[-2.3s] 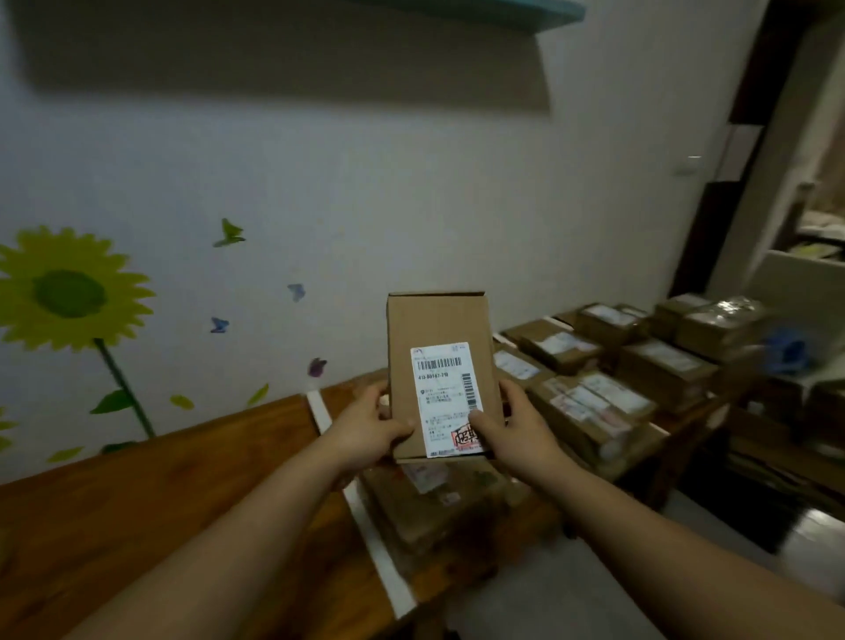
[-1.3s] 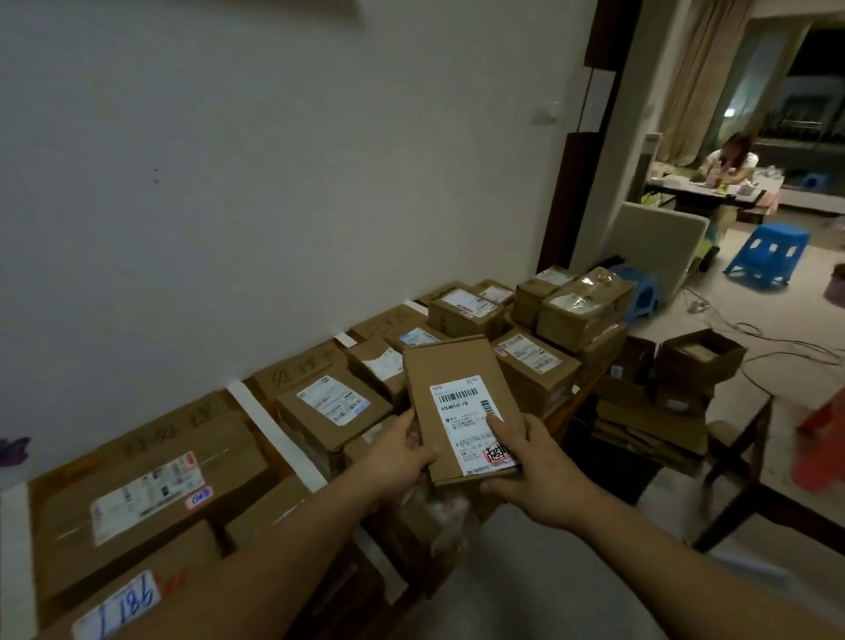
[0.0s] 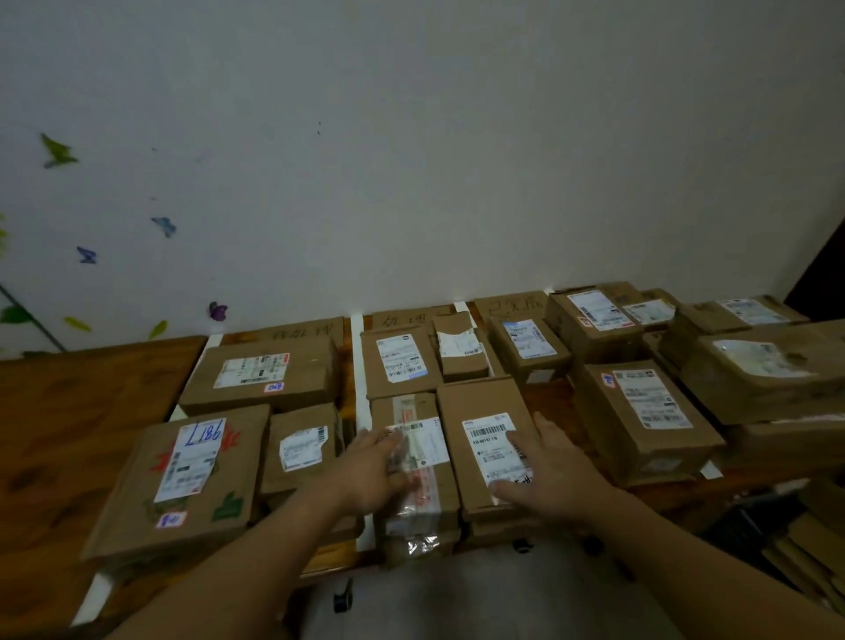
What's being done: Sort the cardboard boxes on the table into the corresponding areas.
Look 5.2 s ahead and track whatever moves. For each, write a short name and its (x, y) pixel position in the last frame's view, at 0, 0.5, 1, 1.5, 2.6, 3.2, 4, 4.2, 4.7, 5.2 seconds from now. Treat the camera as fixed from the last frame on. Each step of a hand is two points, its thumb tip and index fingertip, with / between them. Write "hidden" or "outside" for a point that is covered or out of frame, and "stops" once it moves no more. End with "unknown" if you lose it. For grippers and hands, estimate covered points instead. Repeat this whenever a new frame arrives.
flat cardboard box with red-stamped label: (488, 442) (502, 415) stops
left hand: (419, 472)/(405, 425) (44, 472)/(35, 421) outside outside outside outside outside outside outside outside
right hand: (485, 484)/(505, 422) (116, 414)/(176, 369) outside outside outside outside outside outside outside outside

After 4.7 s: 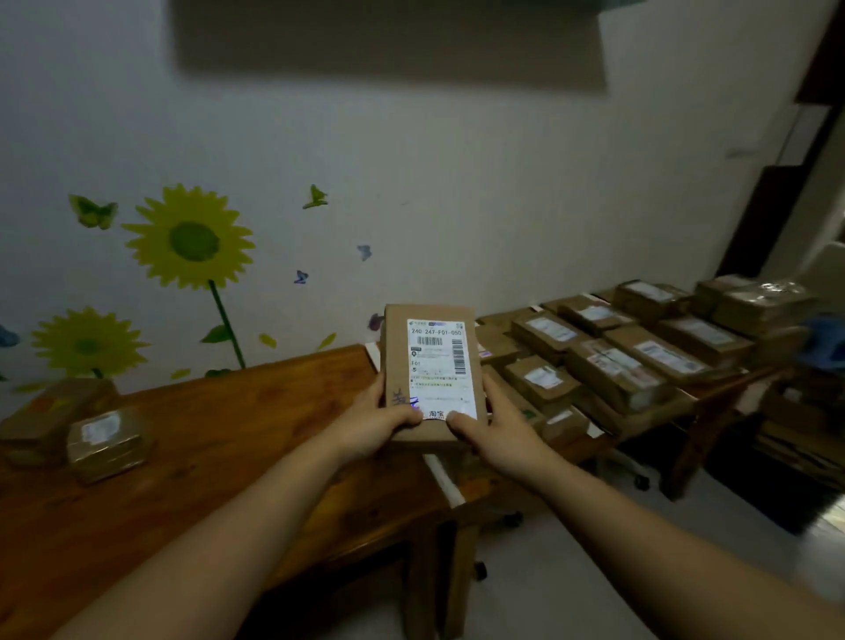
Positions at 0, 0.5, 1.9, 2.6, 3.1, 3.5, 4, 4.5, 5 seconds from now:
cardboard box with white label and blue writing: (433, 373) (591, 407) (487, 388) stops
small tape-wrapped cardboard box: (106, 442) (106, 442) (106, 442) (106, 442) (106, 442) (123, 438) (111, 386) (212, 315) (482, 344)
left hand: (425, 413)/(410, 366) (602, 429)/(575, 412) (464, 396)/(431, 384) (107, 463)/(66, 454) (64, 428)/(35, 428) (96, 437)/(77, 451) (93, 403)/(85, 373) (189, 332)/(184, 295) (461, 355)/(462, 321)
right hand: (444, 412)/(460, 366) (640, 458)/(635, 404) (486, 363)/(474, 356) (217, 421)/(217, 406) (129, 407)/(131, 396) (127, 433)/(131, 421) (108, 393)/(117, 362) (203, 324)/(229, 293) (482, 351)/(511, 326)

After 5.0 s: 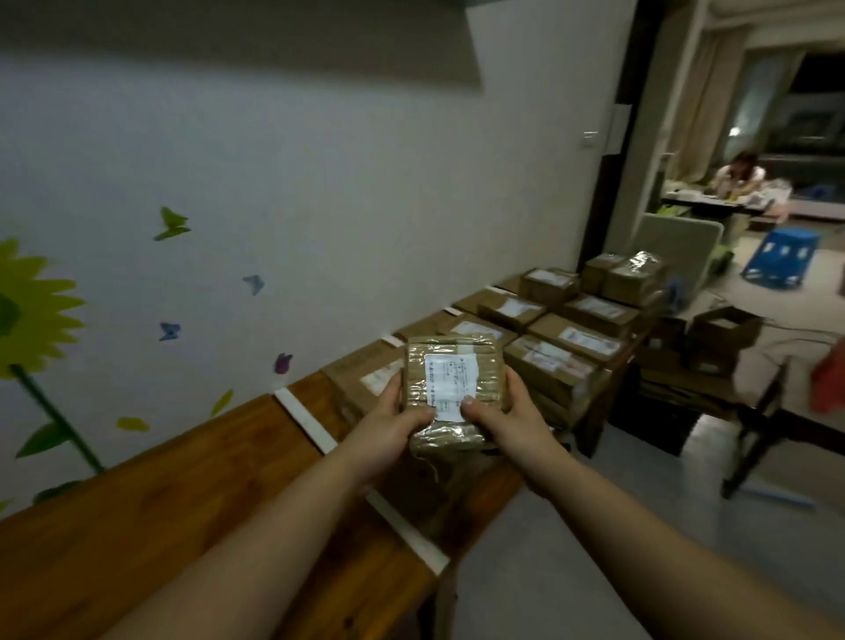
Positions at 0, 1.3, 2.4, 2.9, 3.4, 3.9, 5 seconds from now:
small tape-wrapped cardboard box: (453, 389) (486, 353) (489, 367) stops
cardboard box with red and yellow tape: outside outside outside outside outside outside (5, 495)
left hand: (432, 409)/(421, 364) (488, 358)/(463, 344) (347, 408)/(303, 390) outside outside outside outside
right hand: (459, 401)/(481, 360) (504, 360)/(490, 330) (402, 378)/(381, 363) (158, 512)/(150, 471) outside outside outside/(9, 465)

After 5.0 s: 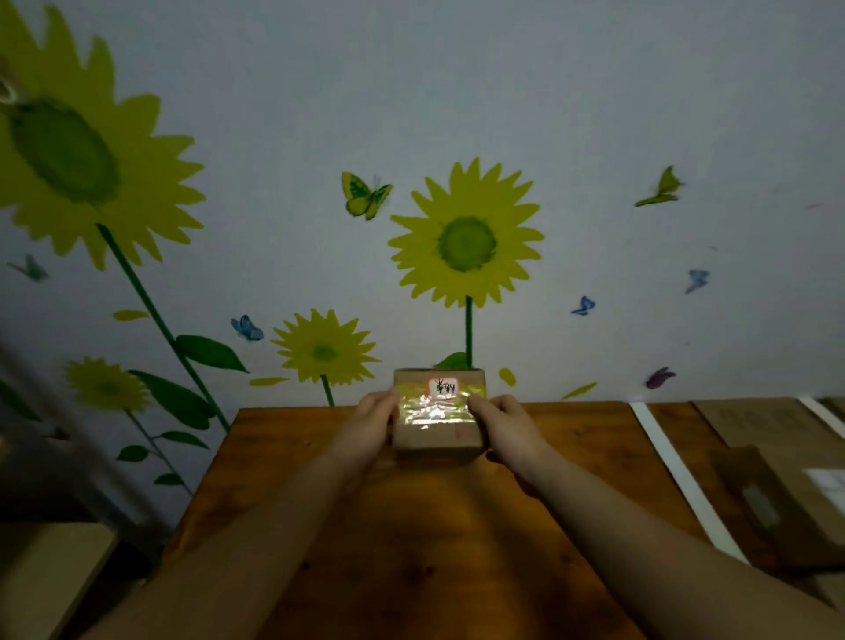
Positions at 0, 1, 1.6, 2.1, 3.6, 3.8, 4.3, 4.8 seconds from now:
cardboard box with red and yellow tape: (440, 413) (539, 398) (786, 567) hidden outside outside outside outside
left hand: (391, 387)/(403, 394) (485, 531)/(493, 421) outside/(723, 578) unknown
right hand: (468, 393)/(473, 407) (608, 419)/(650, 356) outside unknown

